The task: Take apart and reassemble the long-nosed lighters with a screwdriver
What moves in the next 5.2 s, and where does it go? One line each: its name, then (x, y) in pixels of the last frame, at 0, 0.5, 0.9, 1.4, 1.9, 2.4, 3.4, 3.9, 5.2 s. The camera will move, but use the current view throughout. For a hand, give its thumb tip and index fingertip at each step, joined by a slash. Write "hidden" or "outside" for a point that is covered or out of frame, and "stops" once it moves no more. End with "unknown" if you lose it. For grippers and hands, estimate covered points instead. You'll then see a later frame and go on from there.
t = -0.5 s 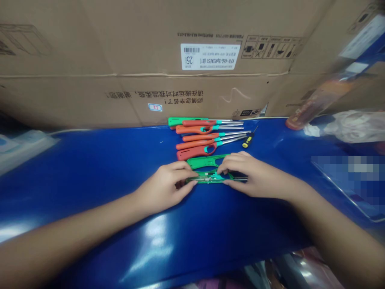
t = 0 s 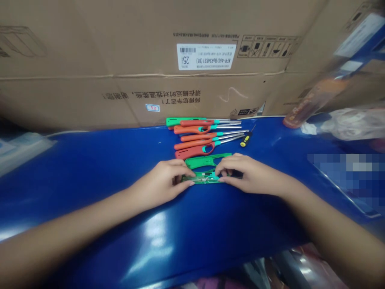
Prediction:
green lighter casing half: (203, 161) (203, 161) (203, 161) (203, 161) (203, 161) (203, 161) (203, 162) (213, 157) (204, 175)
left hand: (193, 182)/(198, 179) (197, 185)/(207, 181) (194, 185)/(210, 183) (193, 185)/(211, 182) (193, 186)/(209, 184) (195, 185)/(209, 183) (194, 185)/(209, 181) (193, 184)/(211, 181) (191, 184)/(199, 174)
right hand: (220, 180)/(217, 179) (219, 183)/(212, 183) (218, 182)/(212, 183) (220, 183)/(211, 185) (223, 182)/(222, 185) (221, 181)/(221, 184) (224, 168)/(221, 166) (230, 152)/(231, 154) (213, 184)/(210, 171)

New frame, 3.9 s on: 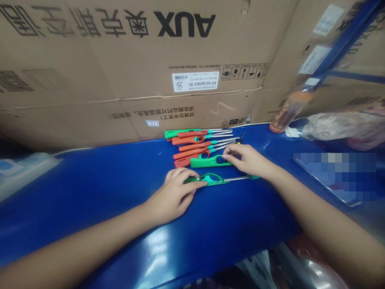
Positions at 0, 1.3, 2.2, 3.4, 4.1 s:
green lighter casing half: (208, 162) (202, 180) stops
left hand: (193, 189)/(209, 184) (191, 188)/(198, 179) (194, 190)/(198, 180) (197, 189)/(202, 172) (195, 188)/(201, 179)
right hand: (223, 157)/(225, 159) (211, 187)/(207, 176) (213, 186)/(207, 175) (211, 176)/(209, 176) (211, 186)/(204, 178)

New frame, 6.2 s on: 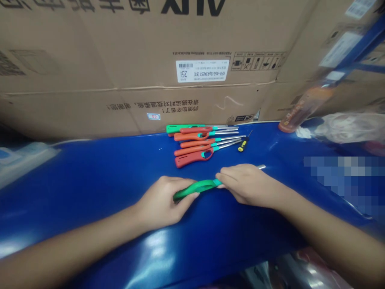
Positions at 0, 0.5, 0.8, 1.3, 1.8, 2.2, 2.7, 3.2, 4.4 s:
green long-nosed lighter: (207, 185) (215, 170) (216, 176) stops
green lighter casing half: (199, 186) (207, 171) (206, 175) stops
black and yellow screwdriver: (244, 144) (244, 144) (244, 144) (247, 147) (263, 121) (221, 150) (224, 147) (225, 147) (223, 144)
tiny screw: (160, 149) (160, 149) (162, 149) (166, 148) (170, 148) (187, 164) (189, 166) stops
left hand: (198, 195)/(200, 194) (197, 186)/(202, 169) (193, 187)/(196, 174) (158, 153)/(159, 148) (173, 147)/(168, 151) (186, 162)/(182, 159) (187, 167)/(186, 162) stops
right hand: (223, 182)/(221, 184) (230, 166)/(230, 166) (232, 172)/(231, 167) (252, 153)/(241, 149) (254, 118)/(263, 113) (230, 129)/(230, 136) (241, 129)/(240, 137) (239, 130)/(240, 136) (226, 142)/(241, 124)

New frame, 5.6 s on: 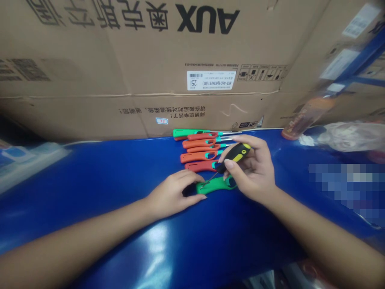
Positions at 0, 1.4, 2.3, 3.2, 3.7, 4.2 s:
black and yellow screwdriver: (231, 158) (231, 162) (229, 168) (231, 166) stops
left hand: (205, 198)/(206, 185) (206, 196)/(200, 190) (204, 196)/(199, 183) (201, 187)/(204, 187) (202, 191)/(205, 186) (201, 194)/(200, 189)
right hand: (226, 163)/(233, 141) (224, 169)/(234, 146) (223, 178)/(234, 158) (227, 172)/(238, 154) (225, 170)/(235, 148) (226, 168)/(235, 145)

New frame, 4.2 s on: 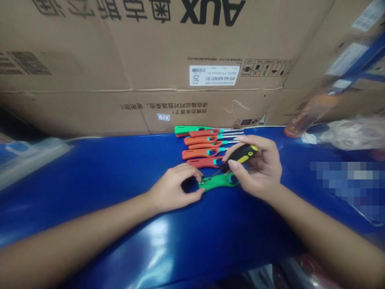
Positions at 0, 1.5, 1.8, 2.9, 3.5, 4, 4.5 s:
black and yellow screwdriver: (234, 158) (206, 150) (210, 153) (212, 154) (207, 162) (208, 155) (219, 156)
left hand: (202, 190)/(202, 184) (204, 193)/(205, 180) (204, 194)/(208, 179) (205, 194)/(214, 178) (206, 194)/(213, 180) stops
right hand: (228, 164)/(238, 140) (204, 158)/(189, 131) (200, 153)/(200, 140) (206, 153)/(198, 143) (208, 158)/(189, 155) (209, 156)/(193, 137) (211, 155)/(204, 146)

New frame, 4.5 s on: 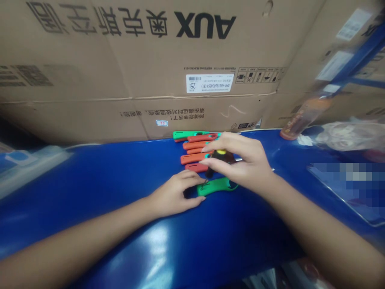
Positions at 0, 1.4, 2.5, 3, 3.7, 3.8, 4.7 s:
black and yellow screwdriver: (215, 161) (205, 162) (200, 169) (205, 170) (204, 172) (208, 168) (206, 174)
right hand: (207, 161)/(200, 152) (207, 163)/(189, 149) (201, 168)/(185, 154) (203, 166)/(190, 156) (200, 165)/(190, 164) (197, 166)/(191, 160) (210, 170)/(185, 167)

